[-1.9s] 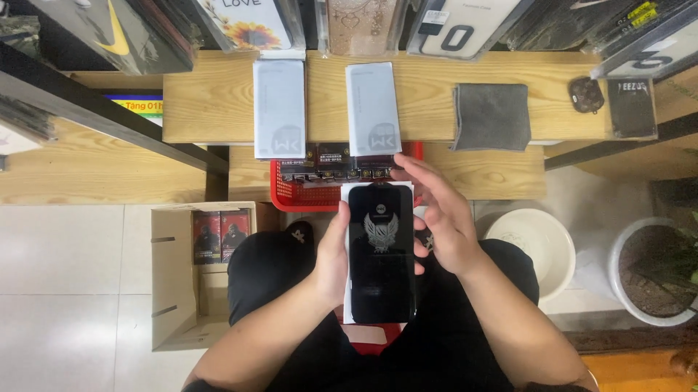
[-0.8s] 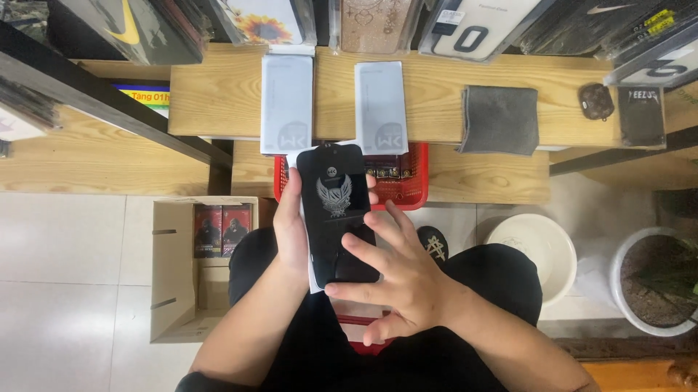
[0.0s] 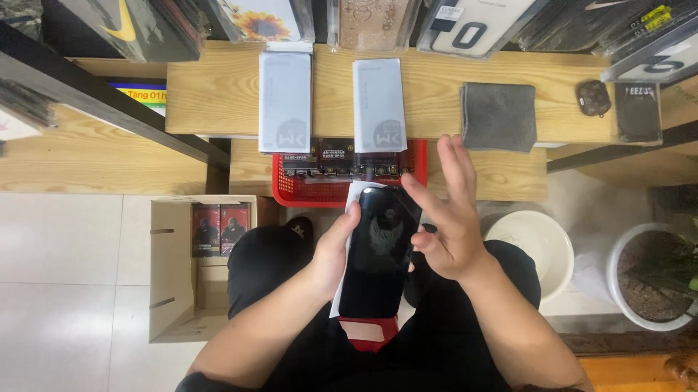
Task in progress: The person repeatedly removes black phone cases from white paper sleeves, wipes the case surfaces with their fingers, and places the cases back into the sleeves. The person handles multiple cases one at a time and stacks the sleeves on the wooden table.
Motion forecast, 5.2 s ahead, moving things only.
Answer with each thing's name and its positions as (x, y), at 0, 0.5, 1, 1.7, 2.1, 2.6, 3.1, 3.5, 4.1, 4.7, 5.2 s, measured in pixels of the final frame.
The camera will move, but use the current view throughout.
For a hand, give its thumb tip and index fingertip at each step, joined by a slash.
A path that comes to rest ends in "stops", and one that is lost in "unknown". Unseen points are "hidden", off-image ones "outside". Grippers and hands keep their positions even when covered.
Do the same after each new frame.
black screen protector with wing logo: (380, 253) (347, 220) (379, 250) (348, 219) (365, 233) (377, 258) (381, 258) (379, 251) (378, 241) (339, 211) (318, 202)
white paper sleeve: (346, 253) (314, 235) (346, 250) (319, 233) (333, 241) (348, 271) (351, 271) (348, 260) (342, 243) (308, 223) (294, 224)
left hand: (352, 202)/(405, 208) (306, 170)/(372, 179) (359, 201)/(402, 208) (308, 171)/(373, 178) (332, 184)/(393, 182) (367, 208)/(403, 194) (372, 214)/(423, 211) (360, 209)/(411, 210) (339, 194)/(382, 192) (290, 170)/(348, 164) (262, 166)/(314, 142)
right hand: (416, 244)/(402, 179) (350, 339)/(315, 294) (410, 243)/(386, 188) (347, 332)/(316, 288) (363, 310)/(335, 252) (396, 279)/(372, 214) (409, 259)/(394, 195) (410, 242)/(406, 175) (414, 248)/(413, 167) (407, 278)/(372, 214) (418, 307)/(374, 246)

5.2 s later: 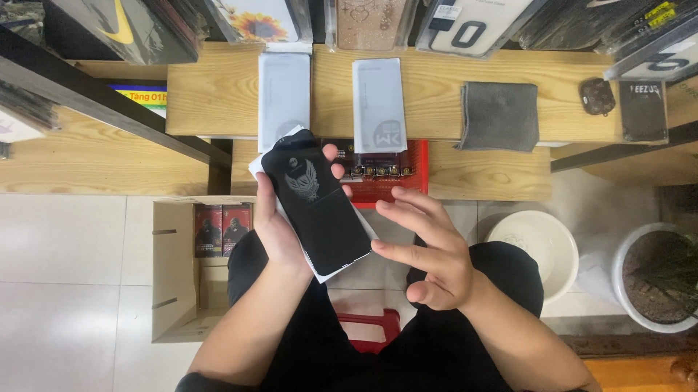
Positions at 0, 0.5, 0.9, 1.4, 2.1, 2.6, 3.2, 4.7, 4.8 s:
black screen protector with wing logo: (316, 204) (325, 207) (328, 209) (331, 210) (322, 208) (324, 208) (343, 216) (390, 245) (390, 242)
white paper sleeve: (292, 226) (306, 239) (309, 235) (308, 239) (325, 271) (326, 271) (325, 237) (373, 235) (373, 235)
left hand: (260, 169)/(312, 144) (269, 172)/(296, 141) (274, 178)/(298, 141) (273, 173)/(306, 145) (262, 172)/(302, 146) (269, 171)/(305, 149) (299, 177)/(319, 148) (413, 258)/(403, 182) (415, 258)/(400, 179)
right hand: (415, 310)/(372, 248) (383, 326)/(346, 277) (382, 333)/(346, 284) (388, 318)/(354, 272) (402, 300)/(375, 246) (398, 301)/(374, 249) (381, 329)/(352, 283) (409, 264)/(395, 208) (414, 259)/(398, 203)

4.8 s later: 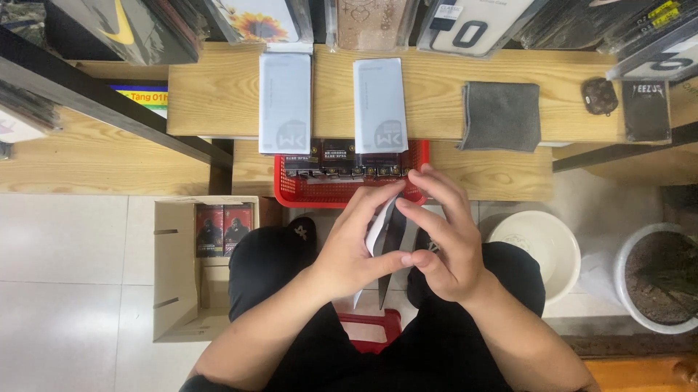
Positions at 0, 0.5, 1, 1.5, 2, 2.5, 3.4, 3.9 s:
black screen protector with wing logo: (390, 242) (396, 234) (406, 243) (438, 236) stops
white paper sleeve: (374, 234) (376, 232) (374, 230) (361, 219) (362, 219) stops
left hand: (416, 258)/(401, 178) (421, 259)/(395, 175) (409, 248)/(389, 174) (359, 211)/(368, 167) (361, 208)/(370, 165) (364, 209)/(373, 168) (366, 209)/(374, 169) (366, 209)/(376, 173)
right hand: (415, 258)/(399, 202) (409, 239)/(403, 181) (432, 220)/(421, 167) (492, 187)/(433, 159) (494, 202)/(435, 167) (495, 198)/(433, 166) (491, 178)/(428, 160) (489, 179)/(430, 159)

